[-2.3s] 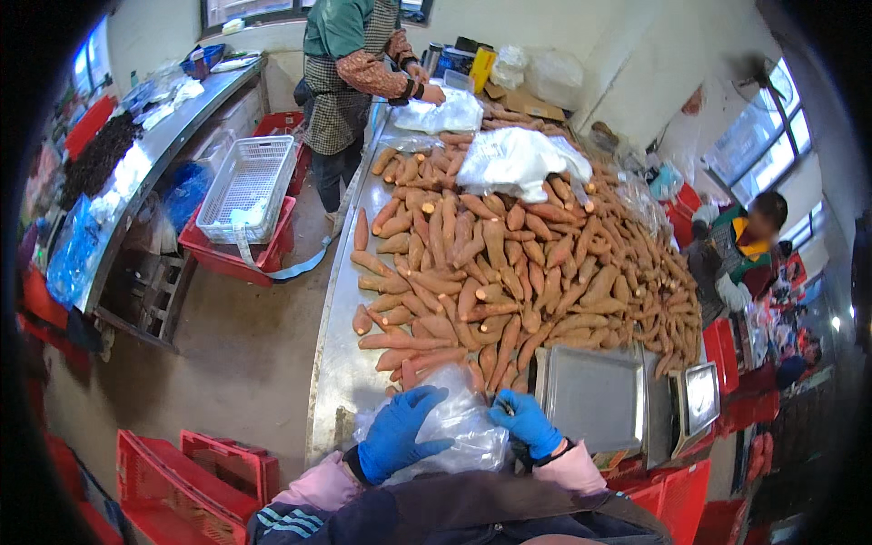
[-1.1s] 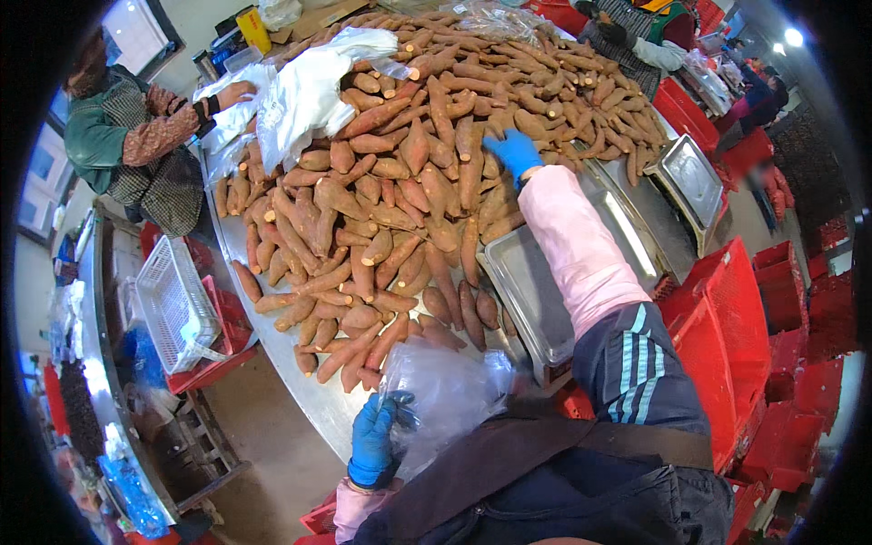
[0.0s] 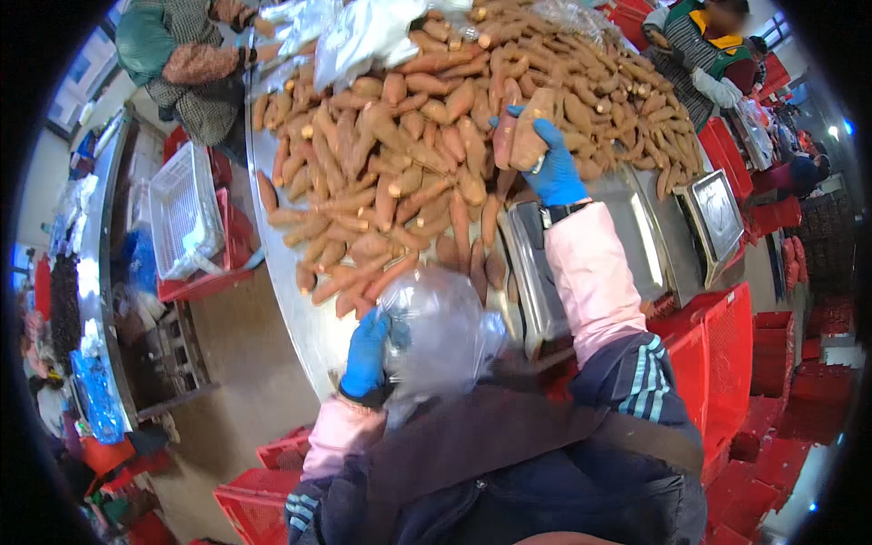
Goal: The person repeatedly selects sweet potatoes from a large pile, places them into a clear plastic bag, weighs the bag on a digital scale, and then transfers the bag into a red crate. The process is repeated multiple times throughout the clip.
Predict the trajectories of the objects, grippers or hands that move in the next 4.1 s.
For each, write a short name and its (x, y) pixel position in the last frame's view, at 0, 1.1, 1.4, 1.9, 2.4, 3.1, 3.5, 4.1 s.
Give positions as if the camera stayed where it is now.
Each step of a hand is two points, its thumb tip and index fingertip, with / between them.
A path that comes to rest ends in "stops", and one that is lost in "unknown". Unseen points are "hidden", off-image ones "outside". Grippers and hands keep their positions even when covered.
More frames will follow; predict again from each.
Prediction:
clear plastic bag: (436, 327) (436, 316) (438, 319) (445, 317) (444, 320) (452, 338) stops
pair of sweet potatoes, tan and reddish: (522, 132) (453, 321) (453, 347) (456, 337) (445, 343) (454, 356) stops
tapered orange-brown sweet potato: hidden (483, 229) (483, 229) (483, 229) (483, 229) (507, 178) (493, 194) (443, 326)
left hand: (385, 316)/(401, 313) (427, 340)/(418, 326) (392, 340)/(400, 333) (347, 393)/(366, 379) (430, 394)/(405, 348) (385, 380)/(398, 379) (386, 370)/(390, 325) (440, 362)/(438, 329)
right hand: (539, 118)/(510, 110) (452, 362)/(440, 331) (466, 383)/(450, 358) (495, 366)/(482, 343) (443, 401)/(425, 375) (498, 155)/(518, 149) (514, 178)/(489, 164) (454, 340)/(434, 315)

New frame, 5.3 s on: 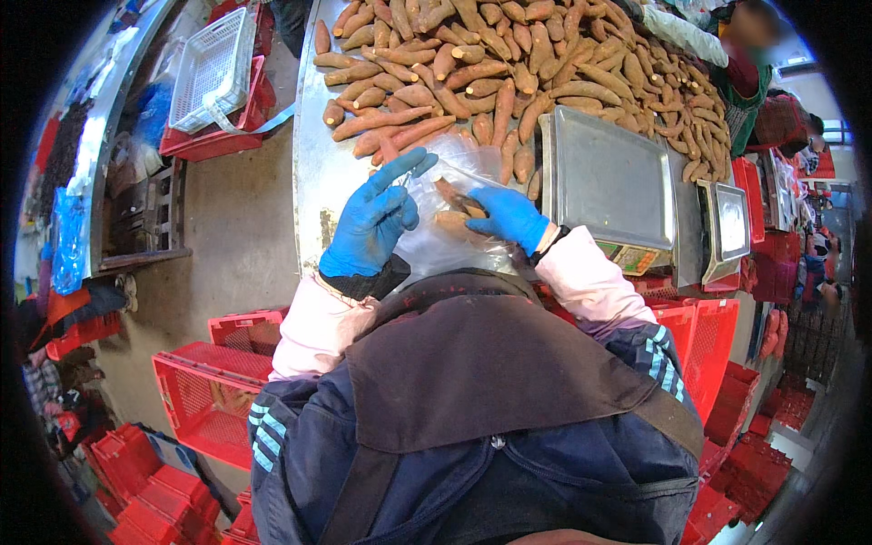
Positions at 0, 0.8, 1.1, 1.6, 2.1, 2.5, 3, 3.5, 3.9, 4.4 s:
clear plastic bag: (450, 211) (409, 213) (432, 218) (436, 206) (445, 208) (450, 216) stops
small knife: (470, 206) hidden hidden (459, 218) (505, 205) (506, 168) (544, 107) (568, 127) (563, 142) (581, 191)
tapered orange-brown sweet potato: hidden (476, 173) (323, 271) hidden hidden hidden hidden hidden hidden hidden
large reddish sweet potato: hidden hidden hidden hidden hidden (431, 63) (480, 102) (512, 151) (493, 170) (505, 215)
left hand: (403, 188)/(417, 155) (462, 225)/(459, 205) (326, 293)/(331, 275) (288, 277)/(291, 263) (447, 76)/(432, 59) (425, 64)/(435, 51) (444, 142)/(457, 94) (500, 192)/(508, 172) (477, 197)/(477, 163) (496, 235)/(501, 212)
right hand: (469, 224)/(471, 201) (497, 177)/(486, 169) (472, 212)/(465, 207) (448, 231)/(439, 223) (496, 209)/(486, 202) (496, 180)/(489, 171) (535, 102)/(524, 90) (556, 124)/(549, 124) (555, 150)/(543, 151) (553, 204)/(543, 164)

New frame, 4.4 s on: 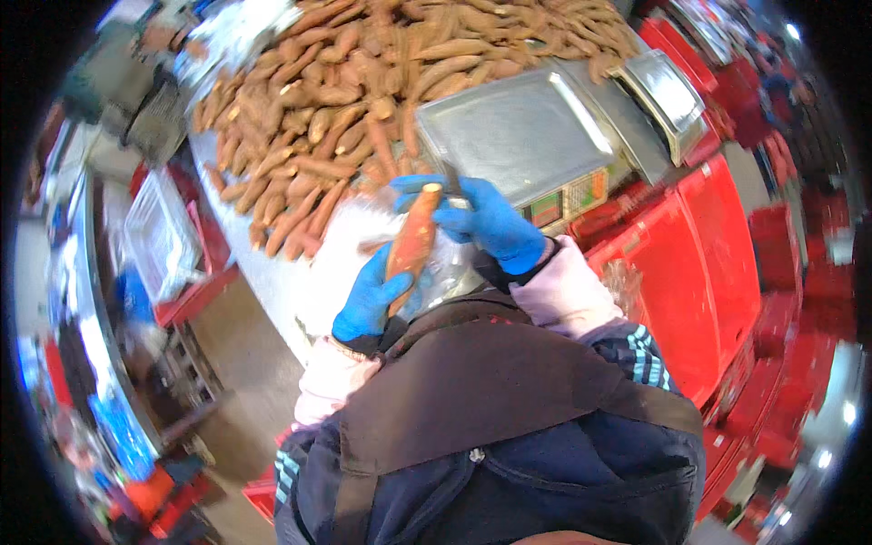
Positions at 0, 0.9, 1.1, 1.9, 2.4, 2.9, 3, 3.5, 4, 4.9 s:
clear plastic bag: (416, 259) (416, 259) (416, 259) (374, 263) (393, 247) (462, 131) (493, 125) (504, 131) (489, 130) (493, 127)
small knife: (454, 187) (411, 230) (417, 215) (412, 234) (468, 243) (585, 76) (600, 85) (583, 122) hidden hidden
pair of sweet potatoes, tan and reddish: (399, 262) (399, 262) (399, 262) (399, 262) (401, 255) (456, 155) (490, 143) (500, 140) stops
large reddish sweet potato: (413, 245) (378, 226) (384, 205) (395, 240) (395, 246) (455, 134) (490, 121) (516, 115) (500, 105) (533, 60)
left hand: (407, 273)/(414, 242) (350, 295)/(367, 293) (344, 309)/(330, 292) (311, 278)/(321, 271) (283, 244)/(301, 222) (307, 77)/(352, 47) (385, 89)/(413, 74) (445, 97)/(449, 81) (448, 77)/(451, 64) (422, 116)/(425, 90)
right hand: (433, 217)/(407, 188) (387, 205)/(373, 205) (386, 188)/(377, 183) (418, 251)/(400, 226) (484, 245)/(474, 234) (565, 86)/(566, 70) (580, 89)/(580, 72) (571, 131)/(574, 119) (516, 96)/(505, 88) (549, 62)/(538, 59)

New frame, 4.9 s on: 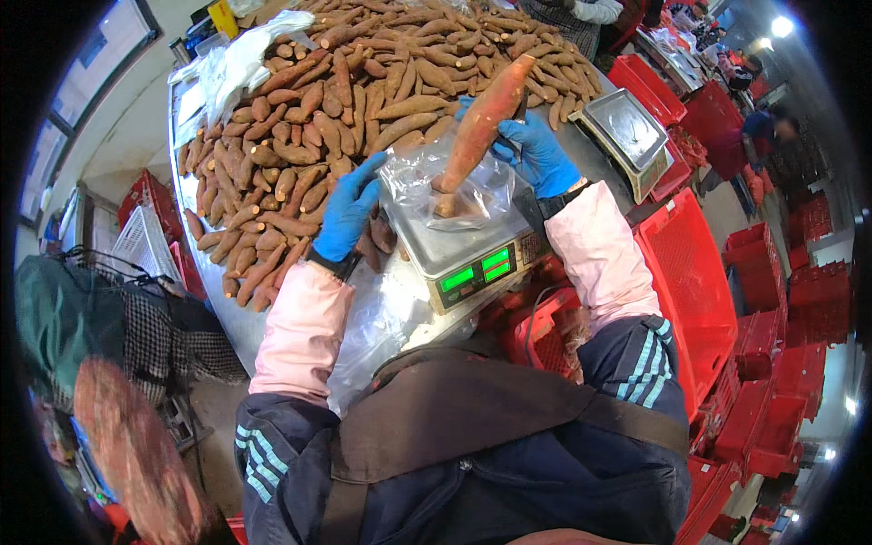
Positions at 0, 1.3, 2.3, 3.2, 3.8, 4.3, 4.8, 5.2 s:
clear plastic bag: (450, 191) (467, 189) stops
stack of clear plastic bags: (381, 320) (381, 320) (381, 320) (369, 331) (385, 334) (330, 343) stops
small knife: hidden (301, 296) (342, 309) (371, 252) (366, 204) (365, 283) (346, 282) (327, 280)
large reddish sweet potato: (484, 123) (290, 354) hidden hidden hidden hidden hidden hidden
slender reddish sweet potato: hidden hidden hidden hidden (327, 295) (332, 281) (293, 293) (298, 299)
left hand: (378, 184)/(382, 157) (303, 351)/(292, 340) (277, 478)/(272, 474) (318, 309)/(310, 284) (370, 360)/(376, 358) (339, 297)/(330, 293) (279, 297)/(303, 283) (297, 311)/(305, 303)
right hand: (500, 123)/(491, 120) (307, 296)/(292, 294) (345, 315)/(335, 312) (358, 262)/(365, 254) (357, 213)/(371, 204) (361, 296)/(367, 276) (318, 272)/(314, 270) (317, 297)/(318, 286)

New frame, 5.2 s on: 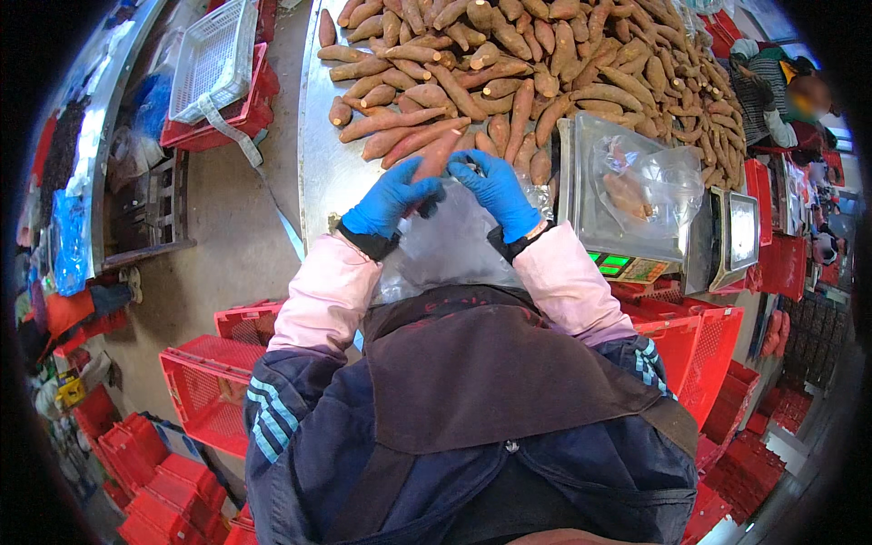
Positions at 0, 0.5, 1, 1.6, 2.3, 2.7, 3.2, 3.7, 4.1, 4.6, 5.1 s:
small knife: (470, 165) (470, 242) (469, 247) hidden hidden hidden hidden hidden hidden hidden hidden
slender reddish sweet potato: (433, 163) (447, 155) (451, 161) (420, 157) (458, 164) (427, 153) (412, 151) (417, 145) (397, 150) (402, 146) (411, 130)
slender orange sweet potato: (416, 140) (416, 140) (445, 117) (468, 104) (475, 128) (466, 150) (454, 147) (457, 149) (457, 149) (457, 149) hidden
long reddish sweet potato: (519, 119) (519, 119) (519, 119) (519, 119) (502, 104) (492, 96) (491, 130) (443, 144) (423, 153) (425, 148) (437, 129)
curved orange-red sweet potato: hidden hidden hidden hidden (455, 93) (455, 93) (455, 93) (455, 93) (460, 104) (459, 108) (458, 115)
left hand: (429, 176)/(436, 172) (421, 158)/(420, 148) (434, 160)/(431, 158) (446, 170)/(456, 154) (462, 182)/(461, 158) (439, 170)/(439, 149) (428, 151)/(437, 132) (426, 137)/(440, 112) (401, 139)/(418, 117) (409, 133)/(426, 116) (425, 118)/(440, 96)
right hand: (452, 174)/(453, 163) (472, 249)/(458, 230) (466, 255)/(460, 242) (488, 155)/(484, 142) (503, 72)/(502, 58) (510, 106)/(515, 91) (522, 153)/(503, 160) (498, 146)/(484, 140) (465, 118)/(475, 108) (459, 125)/(473, 109) (468, 133)/(464, 109)

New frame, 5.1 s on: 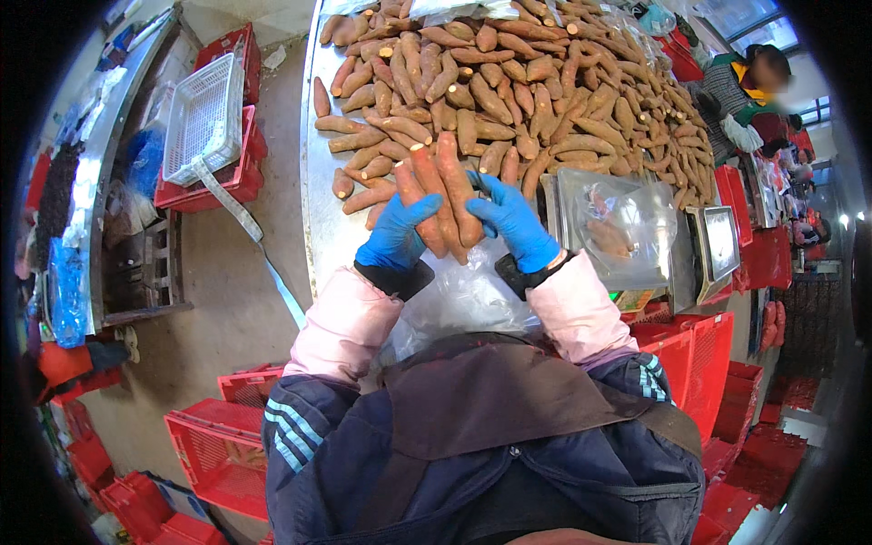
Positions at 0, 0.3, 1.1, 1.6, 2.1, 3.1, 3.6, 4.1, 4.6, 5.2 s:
clear plastic bag: (627, 225) (627, 225) (627, 230) (633, 243) (634, 232) (631, 242) (630, 244) (644, 253) (655, 256) (631, 234)
small knife: hidden (461, 233) (664, 245) (669, 286) (689, 275) (688, 270) (709, 266) (697, 258) (694, 260) (704, 276)
slender reddish sweet potato: (418, 207) (425, 221) (668, 204) (627, 251) hidden hidden hidden hidden hidden hidden
long reddish sweet potato: (439, 202) (435, 223) (672, 196) (615, 233) (620, 222) stops
curved orange-red sweet potato: (458, 188) (444, 224) (677, 204) (624, 228) (625, 212) stops
left hand: (433, 197)/(442, 172) (451, 231)/(451, 193) (693, 217)/(694, 169) (621, 256)/(638, 233) (602, 214)/(644, 182) (583, 229)/(618, 219) (585, 203)/(596, 180) (639, 236)/(650, 219) (637, 245)/(632, 239) (498, 156)/(495, 144)
right hand: (470, 206)/(462, 182) (447, 246)/(439, 214) (659, 241)/(654, 241) (660, 281)/(665, 264) (689, 264)/(685, 258) (685, 260)/(676, 256) (701, 261)/(690, 256) (683, 245)/(691, 241) (679, 263)/(678, 251) (695, 267)/(695, 257)

